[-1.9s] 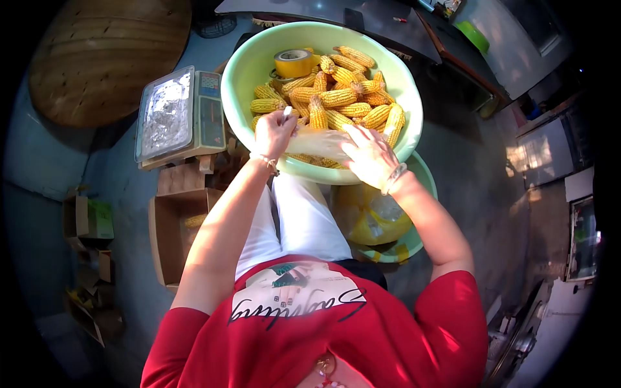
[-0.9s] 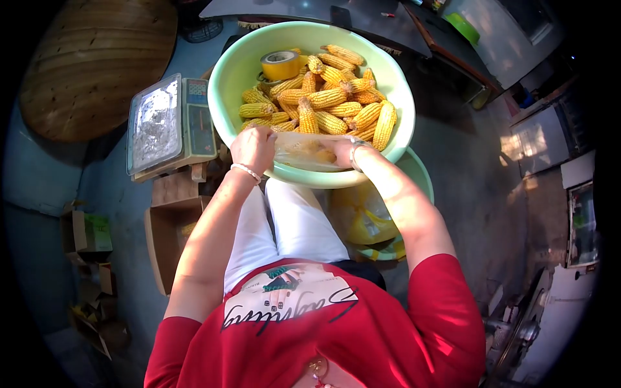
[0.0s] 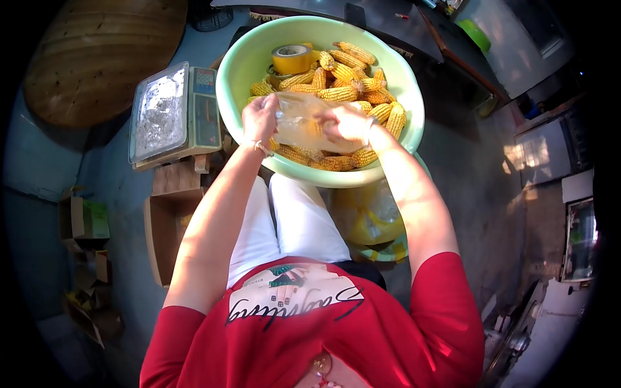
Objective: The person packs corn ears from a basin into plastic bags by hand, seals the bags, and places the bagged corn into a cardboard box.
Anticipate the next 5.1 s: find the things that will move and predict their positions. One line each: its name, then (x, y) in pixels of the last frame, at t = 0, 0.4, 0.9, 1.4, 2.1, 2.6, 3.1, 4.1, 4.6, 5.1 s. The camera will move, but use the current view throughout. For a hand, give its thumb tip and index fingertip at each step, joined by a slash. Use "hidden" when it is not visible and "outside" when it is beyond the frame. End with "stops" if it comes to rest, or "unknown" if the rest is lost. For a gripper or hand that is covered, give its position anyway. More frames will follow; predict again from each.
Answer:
clear plastic bag: (309, 122) (317, 111) (302, 121) (294, 108) (308, 118) (323, 150) (311, 144) (314, 134) (309, 135) (329, 153)
yellow corn ear: hidden hidden hidden hidden (360, 132) (333, 118) (314, 142) (316, 150) (312, 154) (327, 164)
left hand: (274, 94)/(278, 104) (273, 94)/(273, 102) (254, 91)/(263, 94) (260, 92)/(264, 96) (279, 98)/(280, 105) (306, 107)/(305, 114) (300, 127)/(297, 135) (276, 108)/(275, 102) (279, 96)/(279, 89) (340, 127)/(339, 106)
right hand: (326, 131)/(316, 118) (371, 91)/(368, 85) (342, 153)/(326, 149) (284, 151)/(288, 128) (362, 143)/(348, 109) (327, 140)/(330, 101) (320, 155)/(317, 134) (370, 140)/(366, 139) (356, 130)/(347, 122) (351, 130)/(345, 128)

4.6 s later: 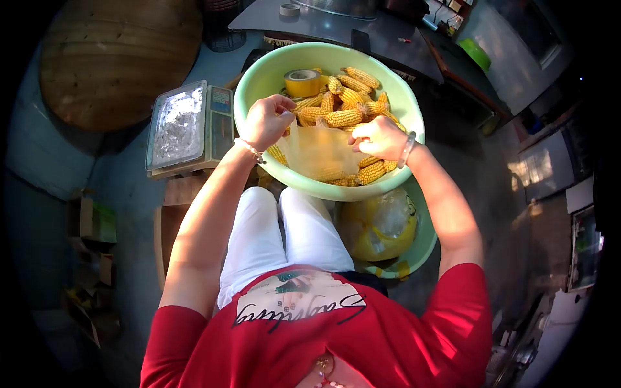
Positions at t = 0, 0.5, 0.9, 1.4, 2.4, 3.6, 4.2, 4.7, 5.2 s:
clear plastic bag: (318, 151) (335, 166) (335, 167) (321, 149) (181, 115) (198, 134) stops
yellow corn ear: (320, 168) (332, 173) (331, 173) (318, 170) (180, 122) (185, 126) stops
left hand: (292, 115)/(293, 109) (345, 142)/(344, 124) (346, 141)/(347, 128) (320, 102)/(321, 96) (172, 97)/(173, 95) (223, 196)/(221, 189) (224, 235)/(225, 235) (227, 233)/(227, 232) (226, 210)/(226, 206)
right hand: (359, 146)/(352, 139) (354, 145)/(349, 143) (347, 131)/(343, 128) (367, 167)/(365, 163) stops

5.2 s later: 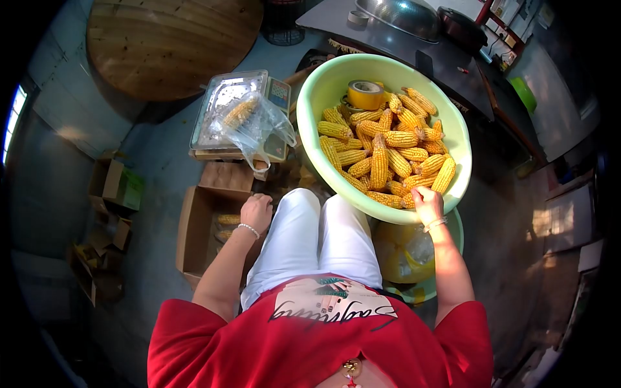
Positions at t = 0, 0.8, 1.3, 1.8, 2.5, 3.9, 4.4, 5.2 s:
clear plastic bag: (253, 124) (253, 124) (256, 119) (250, 118) (240, 98) (376, 172) (376, 182) (379, 185)
yellow corn ear: (240, 113) (240, 113) (240, 113) (240, 113) (241, 114) (370, 187) stops
left hand: (269, 207)/(270, 202) (265, 181)/(265, 164) (280, 147)/(281, 139) (285, 137)/(284, 133) (232, 52)/(232, 52) (360, 133)/(358, 128) (401, 154)/(399, 147) (383, 172)/(389, 154)
right hand: (413, 191)/(414, 191) (414, 191)/(414, 191) (414, 192)/(413, 191) (413, 192)/(413, 191) (414, 191)/(414, 192) (404, 151)/(397, 151) (375, 165)/(372, 164) (390, 162)/(382, 162)

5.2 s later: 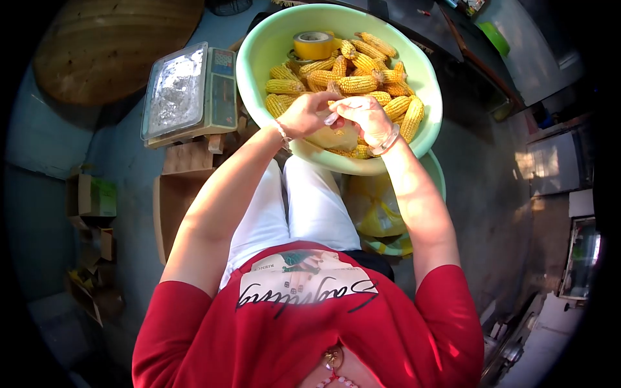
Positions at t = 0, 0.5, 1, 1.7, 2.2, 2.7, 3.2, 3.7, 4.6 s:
clear plastic bag: (332, 135) (325, 134) (321, 132) (334, 135) (331, 130) (288, 111) (207, 154) (183, 210) (201, 212)
yellow corn ear: (332, 141) (329, 138) (321, 136) (334, 142) (332, 139) (299, 130) (206, 164) (187, 216) (203, 210)
left hand: (335, 120)/(339, 100) (326, 118)/(333, 120) (300, 114)/(299, 114) (325, 126)/(331, 103) (329, 112)/(322, 111) (264, 88)/(257, 97) (189, 137)/(189, 143) (165, 192)/(167, 193) (183, 214)/(184, 213)
right hand: (340, 108)/(331, 110) (335, 113)/(330, 108) (332, 130)/(328, 123) (327, 117)/(324, 116) (369, 128)/(368, 123) (359, 138)/(359, 138) (358, 140)/(357, 138) (359, 141)/(358, 139) (365, 144)/(362, 143)

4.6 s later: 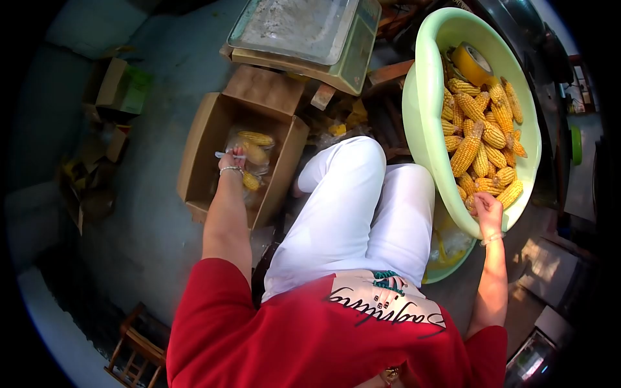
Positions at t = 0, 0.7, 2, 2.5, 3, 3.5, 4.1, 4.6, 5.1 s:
clear plastic bag: hidden hidden hidden hidden hidden hidden (467, 238) (497, 245) (503, 297)
bunch of clear plastic bags: (452, 242) (452, 242) (452, 242) (452, 242) (452, 242) (460, 240) (470, 242) (503, 252) (515, 306)
left hand: (229, 150)/(230, 148) (233, 165)/(231, 162) (329, 176)/(337, 162) outside unknown
right hand: (475, 199)/(473, 195) (475, 201)/(474, 197) (477, 201)/(474, 196) (481, 199)/(479, 194) (497, 207)/(499, 201) (472, 244)/(471, 237) (483, 240)/(480, 241) (518, 249)/(515, 246) (535, 294)/(526, 288)

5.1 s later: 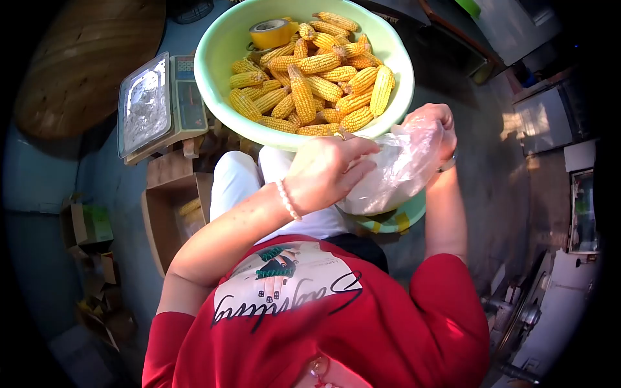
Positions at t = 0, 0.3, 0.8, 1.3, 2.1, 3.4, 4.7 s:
clear plastic bag: (388, 170) (363, 188) (313, 135) (311, 153) (303, 144) (307, 126) (288, 110)
bunch of clear plastic bags: (400, 163) (377, 181) (417, 163) (382, 169) (382, 171) (382, 171) hidden
left hand: (365, 168)/(367, 153) (359, 163)/(354, 156) (268, 104)/(274, 99) (278, 121)/(283, 118) (272, 117)/(274, 113) (272, 147)/(283, 148) (261, 82)/(268, 83)
right hand: (435, 127)/(418, 135) (383, 155)/(358, 124) (424, 139)/(424, 142) (378, 195)/(377, 194) (395, 140)/(388, 147) (326, 106)/(300, 83) (301, 109)/(300, 92)

